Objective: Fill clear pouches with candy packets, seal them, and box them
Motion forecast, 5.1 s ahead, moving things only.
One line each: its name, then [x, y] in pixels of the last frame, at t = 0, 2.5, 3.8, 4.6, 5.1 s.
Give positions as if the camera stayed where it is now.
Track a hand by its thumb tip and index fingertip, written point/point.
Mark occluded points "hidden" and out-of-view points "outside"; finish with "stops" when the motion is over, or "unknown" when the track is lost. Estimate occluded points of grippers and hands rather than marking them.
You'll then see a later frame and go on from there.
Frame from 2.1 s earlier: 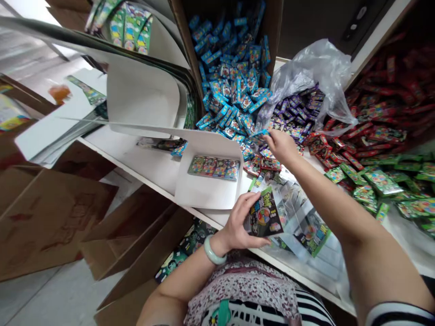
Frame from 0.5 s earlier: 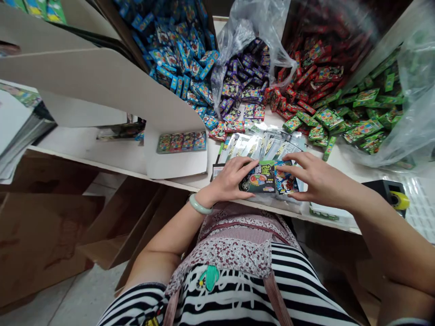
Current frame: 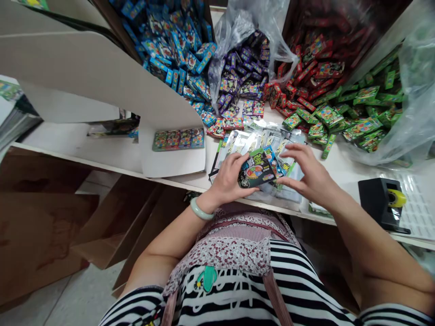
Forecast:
clear pouch with printed card: [258, 168] [244, 199] [255, 209] [255, 209] [252, 207]
blue candy packet: [275, 163] [247, 192] [260, 188] [260, 186] [256, 186]
left hand: [259, 190]/[252, 153] [187, 175]/[180, 156] [249, 184]/[251, 186] [257, 179]/[251, 180] [250, 182]/[246, 185]
right hand: [273, 183]/[273, 156] [263, 209]/[258, 204] [273, 189]/[274, 191] [263, 181]/[270, 180] [266, 187]/[265, 187]

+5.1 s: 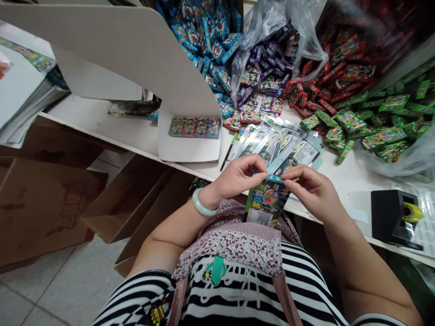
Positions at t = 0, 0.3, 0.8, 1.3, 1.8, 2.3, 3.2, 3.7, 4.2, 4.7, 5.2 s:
clear pouch with printed card: [267, 200] [263, 202] [266, 204] [277, 201] [271, 194] [269, 196] [282, 197] [269, 193] [264, 192] [210, 120] [194, 122]
blue candy packet: [274, 180] [270, 185] [273, 188] hidden hidden hidden hidden hidden hidden [197, 125] [213, 122]
small sticker backing strip: [355, 214] [355, 214] [355, 214] [355, 214] [338, 206] [338, 181] [352, 207] stops
left hand: [269, 175]/[264, 177] [265, 182]/[259, 187] [267, 189]/[266, 192] [266, 177]/[267, 175] [261, 170]/[260, 165] [257, 170]/[257, 164] [272, 172]/[269, 169] [270, 169]/[270, 172] [272, 175]/[268, 169] [191, 141]/[188, 125] [213, 136]/[209, 129]
right hand: [284, 182]/[282, 182] [280, 195]/[279, 193] [285, 194]/[285, 195] [282, 179]/[276, 178] [356, 219]/[355, 204] [352, 187]/[350, 180] [393, 173]/[388, 180] [273, 168]/[281, 172] [266, 170]/[276, 168] [299, 162]/[294, 163] [301, 165]/[298, 164]

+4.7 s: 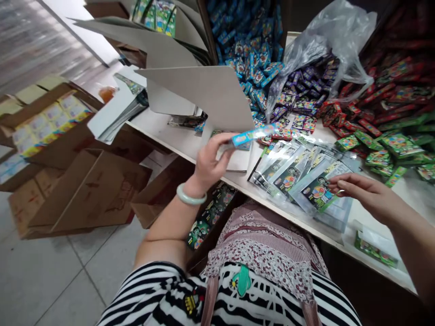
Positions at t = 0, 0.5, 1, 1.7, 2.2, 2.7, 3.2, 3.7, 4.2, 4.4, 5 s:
clear pouch with printed card: [253, 136] [231, 135] stops
clear pouch with printed card: [323, 186] [323, 186] [324, 188] [335, 167] [329, 156] [304, 207] [306, 215] [309, 214] [303, 213] [309, 214] [313, 213]
small sticker backing strip: [406, 247] [406, 247] [406, 247] [406, 247] [406, 247] [406, 247] [406, 247] [406, 247] [406, 247] [406, 247] [386, 222]
left hand: [233, 151]/[233, 138] [246, 147]/[243, 141] [307, 207]/[315, 180] [303, 167]/[313, 155] [306, 168]/[306, 168] [302, 183]/[294, 157] [304, 185]/[306, 184] [314, 186]/[307, 184] [304, 192]/[302, 188] [303, 190]/[304, 189] [299, 183]/[301, 181]
right hand: [336, 183]/[329, 183] [336, 186]/[332, 185] [319, 183]/[337, 163] [347, 162]/[331, 165] [322, 180]/[318, 180] [316, 202]/[333, 180] [331, 197]/[330, 198] [324, 191]/[327, 192] [320, 201]/[319, 199] [318, 200]/[316, 193] [400, 237]/[396, 225]

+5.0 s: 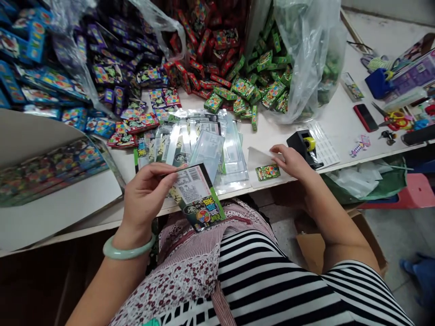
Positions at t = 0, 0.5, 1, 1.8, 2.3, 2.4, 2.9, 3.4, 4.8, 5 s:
clear pouch with printed card: [198, 197] [198, 196] [199, 198] [191, 202] [186, 191] [179, 181] [181, 173] [191, 176] [173, 171] [176, 174]
small sticker backing strip: [262, 155] [258, 146] [265, 165] stops
green candy packet: hidden hidden [252, 119] [252, 119] [254, 116] [254, 116] [245, 125] [221, 150] [206, 162] [208, 164]
left hand: [176, 175]/[174, 173] [174, 175]/[172, 173] [185, 174]/[181, 173] [182, 172]/[177, 173] [155, 165]/[156, 159] [138, 161]/[136, 156] [148, 175]/[130, 167] [185, 195]/[186, 165] [171, 193]/[146, 155] [172, 197]/[152, 159]
right hand: [273, 158]/[269, 152] [269, 145]/[266, 146] [274, 128]/[277, 132] [178, 166]/[188, 168] [228, 123]/[228, 119] [243, 119]/[251, 107] [252, 129]/[253, 126] [218, 142]/[210, 128] [213, 173]/[192, 157] [216, 174]/[197, 158]

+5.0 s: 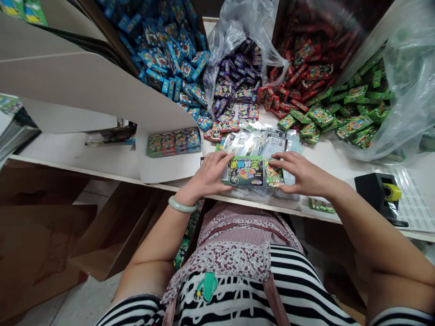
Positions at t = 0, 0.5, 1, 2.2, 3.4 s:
clear pouch with printed card: [245, 171] [250, 170] [254, 171] [237, 159] [240, 162]
red candy packet: hidden hidden hidden [286, 112] [280, 147]
left hand: [235, 188]/[236, 154] [239, 190]/[241, 156] [242, 190]/[243, 156] [233, 177]/[225, 144] [235, 184]/[227, 150]
right hand: [278, 184]/[268, 165] [281, 180]/[266, 161] [274, 184]/[264, 157] [290, 104]/[291, 102] [280, 162]/[277, 138]

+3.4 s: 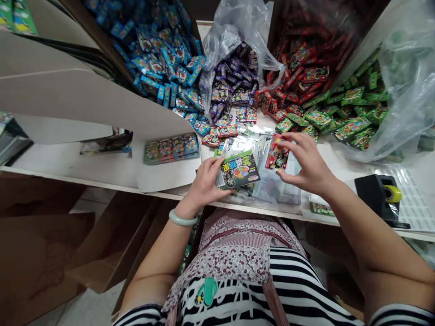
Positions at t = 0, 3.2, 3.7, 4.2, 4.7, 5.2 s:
clear pouch with printed card: [238, 169] [209, 161] stops
red candy packet: [277, 154] [216, 157] [217, 156] [215, 163] [210, 168] [208, 165]
left hand: [234, 192]/[225, 157] [199, 174]/[222, 155] [199, 174]/[219, 155] [201, 178]/[223, 154] [201, 182]/[223, 155] unknown
right hand: [278, 168]/[275, 145] [219, 64]/[225, 64] [216, 83]/[208, 73] [237, 100]/[228, 99] [233, 110]/[227, 108] [126, 70]/[125, 53]

